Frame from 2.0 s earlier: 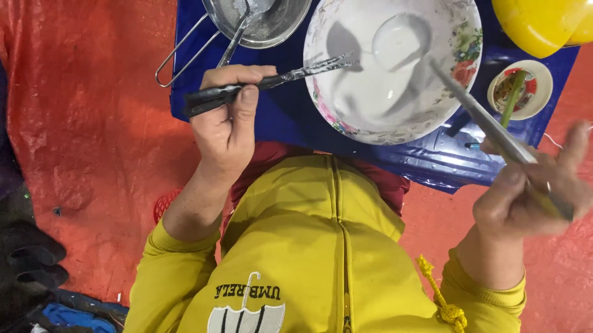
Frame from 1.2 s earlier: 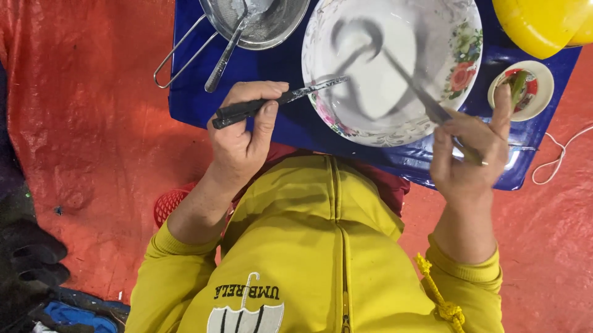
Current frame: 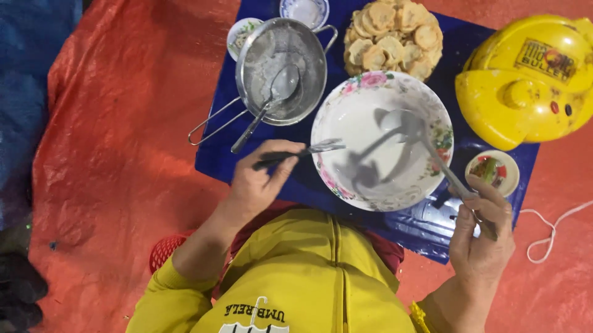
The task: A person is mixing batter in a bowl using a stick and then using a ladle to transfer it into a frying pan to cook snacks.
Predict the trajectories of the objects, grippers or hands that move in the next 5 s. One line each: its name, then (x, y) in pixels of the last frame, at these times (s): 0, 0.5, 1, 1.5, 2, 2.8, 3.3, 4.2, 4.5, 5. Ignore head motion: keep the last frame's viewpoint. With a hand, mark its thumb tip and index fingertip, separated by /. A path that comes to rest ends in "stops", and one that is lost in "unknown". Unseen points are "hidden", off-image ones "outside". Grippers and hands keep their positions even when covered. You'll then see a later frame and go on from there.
metal ladle: (441, 166) (426, 158) (403, 146) (432, 199) (420, 158) (422, 193) (433, 176) (491, 173) (440, 167) (414, 150)
pair of black chopsticks: (298, 153) (295, 163) (316, 162) (299, 162) (291, 165) (300, 180) (311, 162) (312, 165) (314, 170) (308, 163)
left hand: (292, 159)/(299, 149) (296, 171)/(303, 163) (314, 168)/(324, 163) (294, 168)/(301, 161) (284, 167)/(292, 160) (300, 184)/(304, 178) (310, 173)/(316, 167) (301, 169)/(307, 163) (311, 176)/(318, 170) (310, 169)/(319, 164)
right hand: (468, 208)/(472, 208) (453, 196)/(450, 201) (424, 190)/(414, 196) (474, 226)/(478, 227) (454, 192)/(451, 199) (472, 221)/(467, 224) (454, 210)/(441, 209) (549, 287)/(536, 257) (470, 223)/(461, 228) (440, 194)/(435, 196)

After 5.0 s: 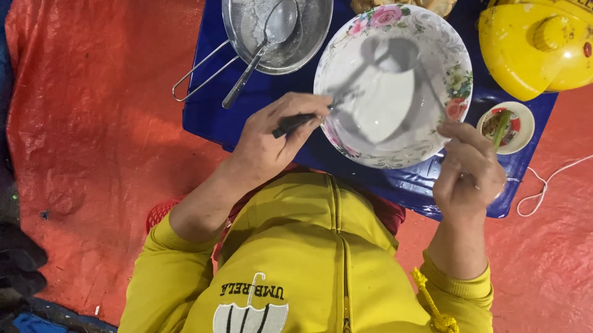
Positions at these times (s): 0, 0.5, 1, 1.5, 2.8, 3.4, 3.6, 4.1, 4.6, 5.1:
metal ladle: (433, 97) (449, 142) (439, 119) (512, 128) (452, 137) (455, 118) (487, 116) (452, 113) (429, 100) (437, 146)
pair of black chopsticks: (313, 114) (327, 114) (281, 99) (332, 120) (323, 104) (302, 109) (319, 118) (313, 109) (315, 89) (321, 109)
left hand: (315, 120)/(326, 115) (332, 120)/(336, 115) (276, 98)/(282, 91) (326, 117)/(334, 112) (326, 114)/(331, 107) (299, 117)/(306, 107) (316, 120)/(324, 111) (311, 113)/(318, 102) (312, 98)/(320, 90) (323, 119)/(329, 111)
right hand: (459, 146)/(453, 149) (476, 179)/(463, 181) (498, 137)/(501, 132) (541, 245)/(535, 210) (473, 171)/(461, 174) (524, 146)/(526, 141) (558, 193)/(544, 186) (477, 157)/(469, 158) (452, 146)/(441, 147) (478, 183)/(471, 187)

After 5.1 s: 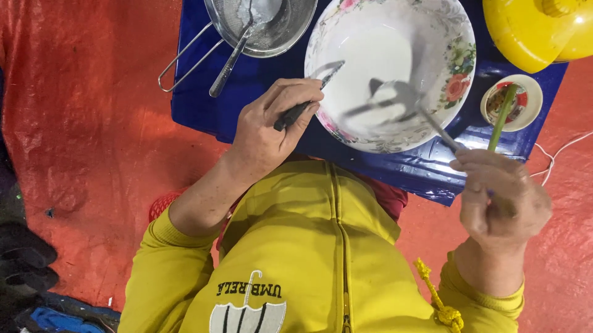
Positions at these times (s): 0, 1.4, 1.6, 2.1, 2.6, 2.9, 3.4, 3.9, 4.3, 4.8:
metal ladle: (437, 128) (427, 85) (422, 109) (452, 103) (451, 109) (475, 104) (426, 87) (441, 83) (435, 134) (495, 113)
pair of black chopsticks: (310, 94) (303, 86) (293, 80) (322, 98) (309, 95) (330, 97) (331, 95) (335, 80) (317, 136) (322, 118)
left hand: (313, 105)/(318, 96) (304, 98)/(308, 87) (295, 94)/(299, 82) (330, 105)/(335, 101) (308, 94)/(317, 88) (325, 118)/(333, 108) (328, 112)/(342, 111) (337, 94)/(344, 90) (327, 137)/(333, 134) (324, 132)/(333, 122)
right hand: (481, 166)/(474, 171) (445, 127)/(438, 123) (463, 141)/(456, 146) (477, 143)/(457, 148) (527, 132)/(526, 130) (522, 208)/(532, 222) (443, 125)/(432, 122) (448, 125)/(435, 126) (494, 142)/(481, 152) (564, 192)/(551, 179)

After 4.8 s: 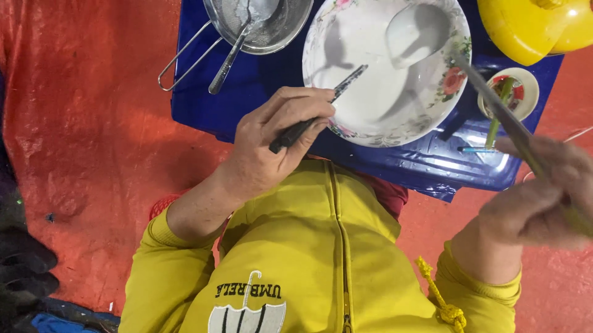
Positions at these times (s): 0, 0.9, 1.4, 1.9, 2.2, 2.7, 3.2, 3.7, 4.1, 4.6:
metal ladle: (491, 100) (434, 84) (447, 97) (449, 90) (497, 98) (446, 78) (422, 68) (437, 122) (461, 104) (424, 108)
pair of black chopsticks: (321, 106) (294, 105) (332, 82) (295, 102) (325, 105) (308, 102) (323, 75) (297, 97) (292, 90) (311, 90)
left hand: (323, 121)/(331, 110) (300, 107)/(307, 99) (339, 91)/(345, 89) (300, 106)/(307, 98) (328, 111)/(337, 99) (309, 109)/(317, 102) (325, 90)/(332, 80) (298, 100)/(306, 92) (283, 88)/(294, 83) (295, 84)/(305, 80)
right hand: (561, 176)/(548, 163) (474, 111)/(464, 118) (470, 131)/(448, 135) (525, 100)/(523, 94) (568, 194)/(558, 178) (465, 116)/(457, 114) (443, 106)/(431, 108) (503, 121)/(498, 122) (515, 167)/(484, 174) (492, 140)/(490, 144)

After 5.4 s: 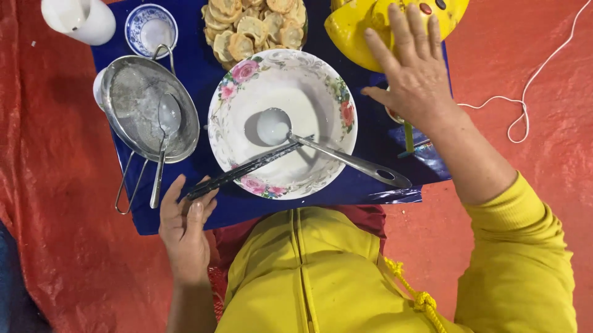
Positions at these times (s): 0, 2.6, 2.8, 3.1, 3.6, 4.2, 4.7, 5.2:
green stalk brush: (408, 131) (408, 131) (408, 131) (408, 131) (416, 123) (444, 114) (419, 52) (389, 52)
left hand: (195, 202)/(181, 179) (238, 210)/(222, 198) (239, 214)/(223, 200) (242, 222)/(227, 204) (244, 224)/(230, 203) (241, 219)/(231, 201) (242, 217)/(234, 201) (243, 216)/(237, 202)

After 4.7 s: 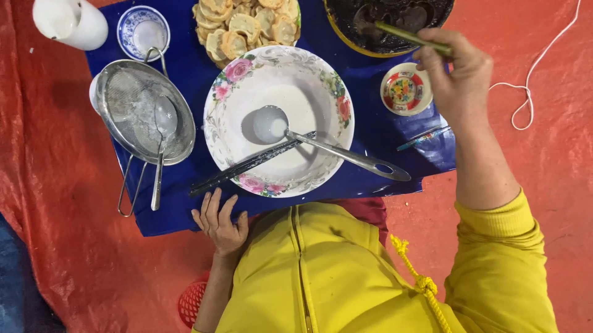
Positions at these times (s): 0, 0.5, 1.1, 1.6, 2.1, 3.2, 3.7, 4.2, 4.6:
green stalk brush: (413, 38) (384, 39) (400, 43) (415, 37) (412, 102) (440, 26) (436, 41) (428, 25) (434, 37)
right hand: (429, 47)/(425, 36) (393, 48)/(387, 35) (407, 45)/(402, 34) (424, 48)/(420, 38) (421, 117)/(419, 108) (446, 40)/(443, 30) (448, 45)/(445, 36) (439, 37)/(434, 28) (445, 34)/(440, 29)

